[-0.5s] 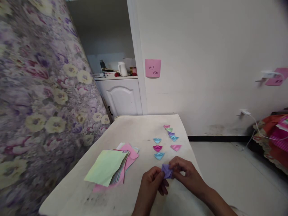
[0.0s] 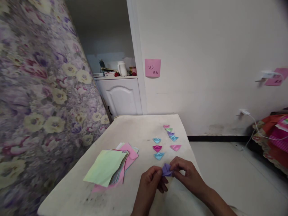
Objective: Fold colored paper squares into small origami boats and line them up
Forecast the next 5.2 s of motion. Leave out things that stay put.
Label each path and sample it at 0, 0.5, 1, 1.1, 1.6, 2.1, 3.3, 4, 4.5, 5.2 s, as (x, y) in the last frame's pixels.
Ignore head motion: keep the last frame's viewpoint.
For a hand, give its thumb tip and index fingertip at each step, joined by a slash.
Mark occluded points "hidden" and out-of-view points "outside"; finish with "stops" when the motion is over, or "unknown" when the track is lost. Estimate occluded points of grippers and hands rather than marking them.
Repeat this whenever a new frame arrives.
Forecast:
right hand: (173, 172)/(172, 174) (173, 171)/(173, 173) (169, 173)/(168, 165) (168, 172)/(168, 169) (167, 169)/(169, 167) (168, 169)/(169, 168) (172, 173)/(171, 173) (171, 172)/(171, 176) (171, 170)/(168, 171) (172, 169)/(172, 174)

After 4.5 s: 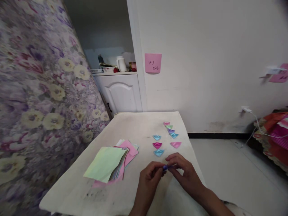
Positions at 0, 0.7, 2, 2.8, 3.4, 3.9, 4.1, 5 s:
left hand: (164, 168)/(166, 168) (163, 168)/(166, 169) (166, 170)/(164, 161) (164, 176)/(164, 174) (164, 175)/(164, 169) (163, 174)/(164, 173) (163, 174)/(164, 172) (164, 176)/(166, 173)
right hand: (171, 168)/(168, 169) (172, 167)/(172, 171) (171, 169)/(170, 169) (172, 173)/(170, 177) stops

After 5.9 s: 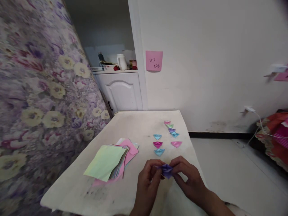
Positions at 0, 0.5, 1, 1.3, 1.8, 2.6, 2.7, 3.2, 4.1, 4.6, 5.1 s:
purple folded origami paper: (167, 171) (167, 173) (166, 174) (165, 173) (163, 171) (163, 173) (163, 173) (164, 170) (164, 169) (165, 166) (165, 165)
right hand: (174, 173)/(172, 177) (174, 175)/(171, 178) (173, 175)/(170, 179) (172, 174)/(169, 178) (170, 173)/(168, 177) (171, 172)/(170, 176) (171, 172)/(170, 176) (172, 171)/(170, 175) (171, 170)/(170, 173) (172, 168)/(172, 172) (170, 167)/(171, 169)

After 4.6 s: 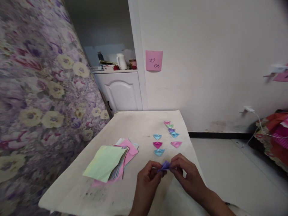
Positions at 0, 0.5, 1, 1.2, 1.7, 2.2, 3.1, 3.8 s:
left hand: (166, 172)/(162, 170) (164, 169)/(161, 168) (164, 172)/(163, 165) (164, 172)/(165, 166) (164, 169)/(164, 168) (164, 167)/(160, 165) (160, 165)/(159, 161) (162, 166)/(162, 165)
right hand: (173, 169)/(172, 172) (170, 167)/(171, 170) (172, 168)/(172, 170) (172, 167)/(173, 169) (170, 167)/(170, 169) (171, 165)/(171, 164) (171, 165)/(170, 166) (170, 164)/(169, 164)

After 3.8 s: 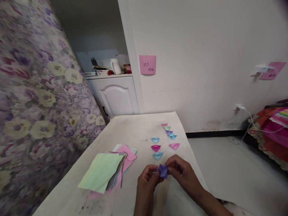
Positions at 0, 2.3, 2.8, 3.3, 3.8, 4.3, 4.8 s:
purple folded origami paper: (163, 171) (152, 173) (139, 178) (145, 191) outside outside hidden
left hand: (161, 170)/(161, 169) (153, 172)/(152, 171) (141, 179)/(139, 176) (146, 190)/(144, 188) outside outside unknown

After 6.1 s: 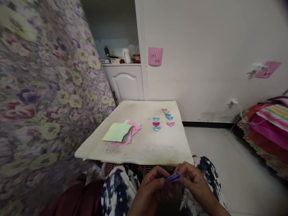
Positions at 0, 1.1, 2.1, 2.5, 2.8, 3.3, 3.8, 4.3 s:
purple folded origami paper: (173, 178) (170, 175) (168, 176) (167, 177) (168, 175) (172, 171) (173, 174) (174, 175)
left hand: (167, 178)/(168, 179) (170, 175)/(169, 175) (168, 178)/(168, 174) (165, 177)/(169, 176) (165, 178)/(168, 169) (164, 174)/(166, 173) (166, 175)/(169, 177) (168, 178)/(173, 179)
right hand: (179, 178)/(180, 180) (172, 179)/(172, 178) (178, 178)/(175, 180) (178, 178)/(175, 179) (175, 177)/(174, 179) (179, 173)/(180, 175) (180, 175)/(178, 177) (179, 176)/(178, 181)

